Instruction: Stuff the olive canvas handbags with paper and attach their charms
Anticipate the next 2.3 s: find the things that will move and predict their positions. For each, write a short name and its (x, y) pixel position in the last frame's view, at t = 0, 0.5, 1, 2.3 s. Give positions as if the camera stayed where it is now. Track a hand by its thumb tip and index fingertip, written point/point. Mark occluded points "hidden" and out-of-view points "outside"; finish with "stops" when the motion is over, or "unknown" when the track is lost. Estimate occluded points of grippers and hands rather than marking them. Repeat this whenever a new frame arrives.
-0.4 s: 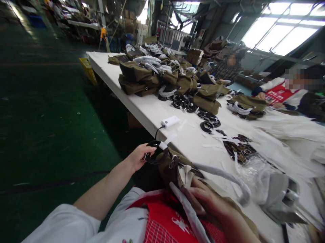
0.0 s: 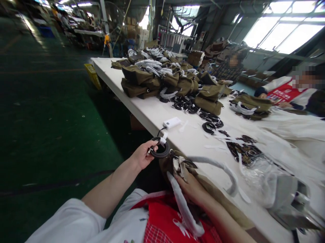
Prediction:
olive canvas handbag with white-wrapped handles: (190, 186) (190, 177) (190, 173) (186, 175)
coiled black strap with metal clasps: (160, 148) (176, 146) (181, 152) (195, 164)
left hand: (157, 143)/(158, 145) (180, 141)/(177, 141) (182, 170)/(184, 161) (169, 179)/(169, 178)
right hand: (175, 173)/(173, 165) (173, 174)/(169, 161) (186, 155)/(189, 152) (201, 155)/(203, 166)

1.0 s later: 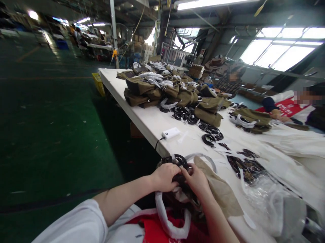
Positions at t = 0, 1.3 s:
coiled black strap with metal clasps: (179, 165) (193, 180)
left hand: (179, 185)/(181, 176) (164, 195)/(164, 194)
right hand: (183, 168)/(187, 166) (198, 170)/(201, 182)

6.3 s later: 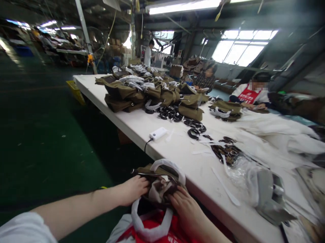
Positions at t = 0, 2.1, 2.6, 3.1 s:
olive canvas handbag with white-wrapped handles: (160, 189) (197, 158) (198, 161) (205, 167)
left hand: (142, 197)/(147, 192) (198, 146)/(193, 147) unknown
right hand: (174, 210)/(166, 201) (217, 168)/(218, 161) (204, 161)/(208, 161) (204, 172)/(208, 169)

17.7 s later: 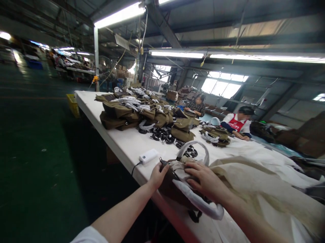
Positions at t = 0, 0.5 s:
large beige stuffing paper sheet: (256, 192) (253, 203)
left hand: (168, 164)/(166, 161) (168, 160)/(173, 162)
right hand: (189, 180)/(184, 172) (173, 178)/(170, 178)

